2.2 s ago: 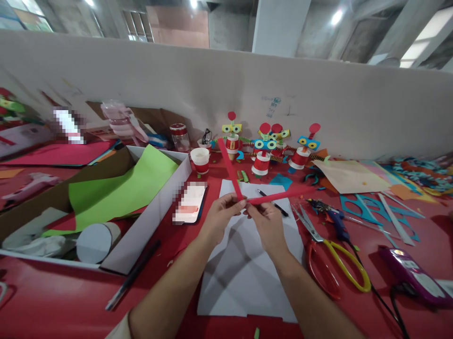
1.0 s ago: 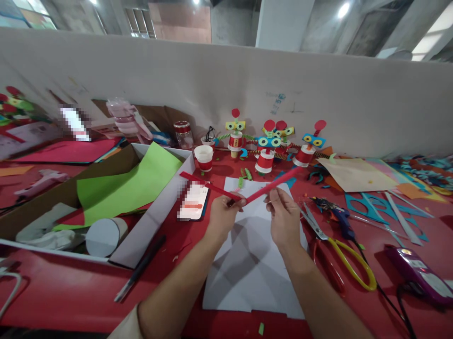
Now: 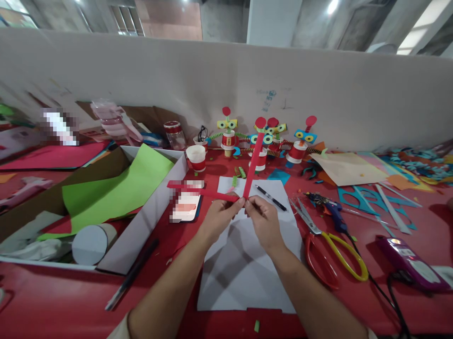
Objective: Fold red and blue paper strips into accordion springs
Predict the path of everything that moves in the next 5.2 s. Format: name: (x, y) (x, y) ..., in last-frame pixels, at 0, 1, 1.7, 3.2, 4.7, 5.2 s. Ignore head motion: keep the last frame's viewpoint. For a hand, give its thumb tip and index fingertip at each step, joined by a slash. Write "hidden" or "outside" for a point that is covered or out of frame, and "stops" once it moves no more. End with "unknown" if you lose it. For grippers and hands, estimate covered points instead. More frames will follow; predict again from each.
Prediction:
left hand: (246, 199)/(242, 211) (243, 197)/(242, 202) (241, 201)/(246, 201) (243, 199)/(240, 197) (246, 201)/(244, 199) (244, 200)/(239, 201)
right hand: (245, 201)/(246, 213) (246, 199)/(246, 207) (246, 198)/(244, 198) (245, 202)/(242, 195) (244, 201)/(243, 203) (243, 201)/(242, 204)

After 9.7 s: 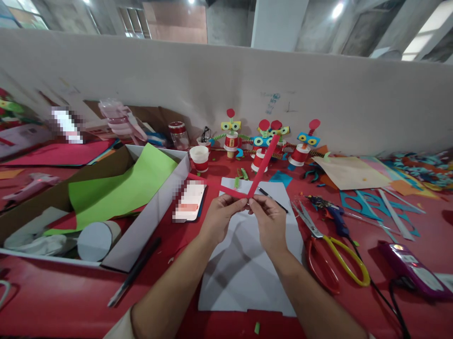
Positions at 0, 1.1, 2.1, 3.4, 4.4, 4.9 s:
right hand: (250, 200)/(248, 200) (247, 201)/(245, 200) (246, 203)/(242, 198) (251, 202)/(244, 207) (245, 205)/(241, 214) (249, 202)/(247, 214)

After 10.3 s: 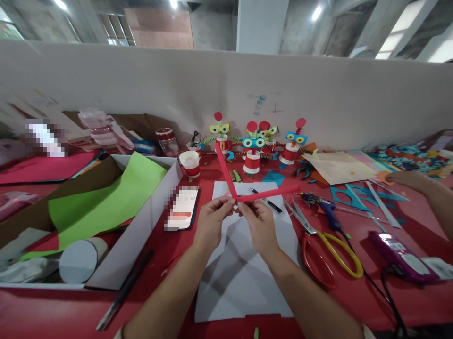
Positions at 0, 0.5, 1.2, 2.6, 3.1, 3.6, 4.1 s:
left hand: (237, 200)/(236, 201) (238, 203)/(237, 201) (236, 202)/(232, 203) (238, 206)/(240, 207) (243, 205)/(241, 199) (239, 205)/(237, 212) (242, 208)/(238, 209)
right hand: (240, 202)/(237, 201) (241, 202)/(239, 208) (241, 201)/(240, 205) (239, 202)/(243, 207) (241, 202)/(244, 206) (240, 203)/(241, 205) (241, 205)/(243, 211)

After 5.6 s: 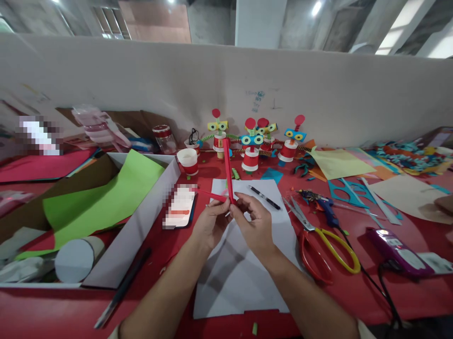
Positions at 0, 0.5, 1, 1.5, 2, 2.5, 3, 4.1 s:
right hand: (234, 207)/(234, 194) (235, 207)/(232, 202) (233, 204)/(231, 199) (236, 201)/(233, 202) (237, 201)/(237, 199) (240, 199)/(239, 200) (238, 202)/(242, 200) (237, 202)/(242, 197)

